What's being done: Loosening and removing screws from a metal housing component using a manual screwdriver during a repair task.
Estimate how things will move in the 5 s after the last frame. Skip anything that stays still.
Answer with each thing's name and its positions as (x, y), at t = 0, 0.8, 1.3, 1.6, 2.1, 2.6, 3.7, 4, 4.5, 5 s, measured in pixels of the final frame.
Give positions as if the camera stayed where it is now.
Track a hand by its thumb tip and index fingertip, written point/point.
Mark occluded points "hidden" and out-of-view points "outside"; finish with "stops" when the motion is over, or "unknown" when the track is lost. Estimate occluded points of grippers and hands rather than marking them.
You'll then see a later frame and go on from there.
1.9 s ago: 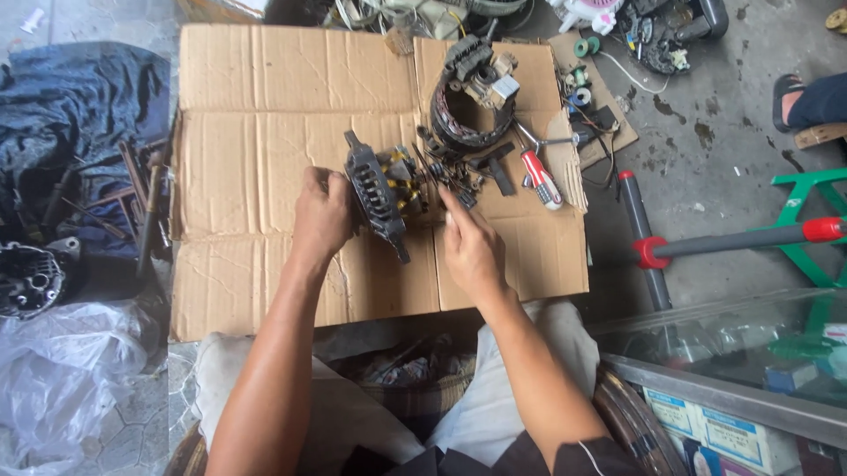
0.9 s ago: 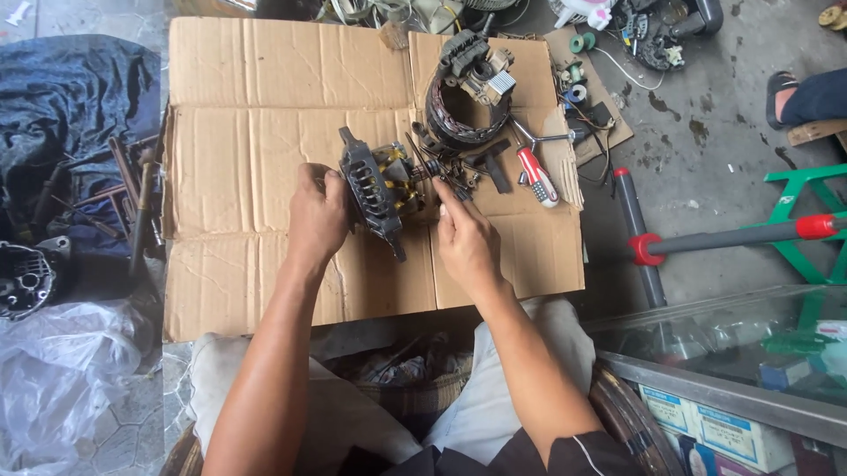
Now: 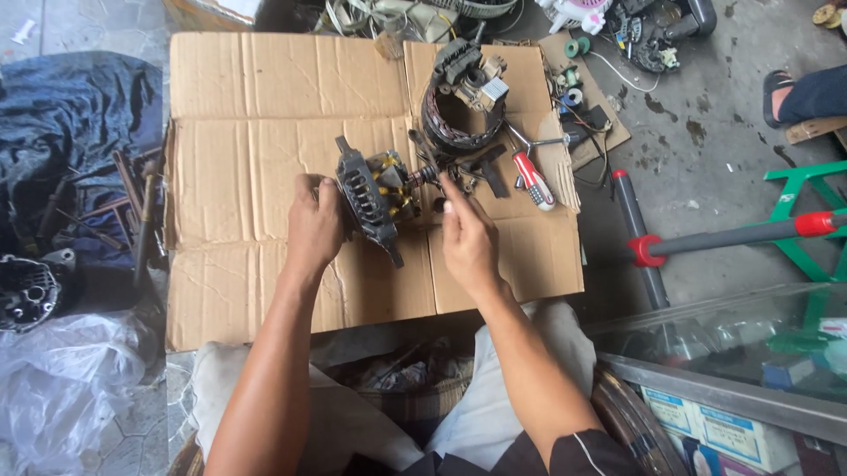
thin dark metal hand tool: (431, 163) (435, 170) (423, 167) (420, 167) (426, 173) (424, 171) (427, 179) (427, 179) (429, 173) (432, 185)
right hand: (453, 210)/(441, 177) (454, 221)/(442, 189) (449, 217)/(435, 189) (446, 216)/(433, 188) (450, 225)/(435, 191) (449, 223)/(434, 189) (452, 231)/(437, 196) (452, 233)/(437, 198) (450, 224)/(439, 191) (453, 235)/(440, 202)

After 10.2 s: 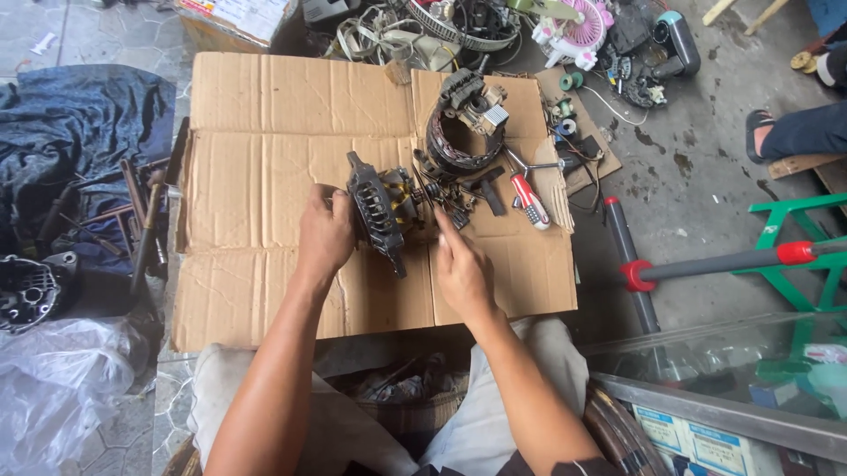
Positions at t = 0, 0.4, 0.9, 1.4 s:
right hand: (446, 245)/(434, 211) (445, 250)/(434, 217) (442, 228)/(429, 197) (444, 245)/(432, 211)

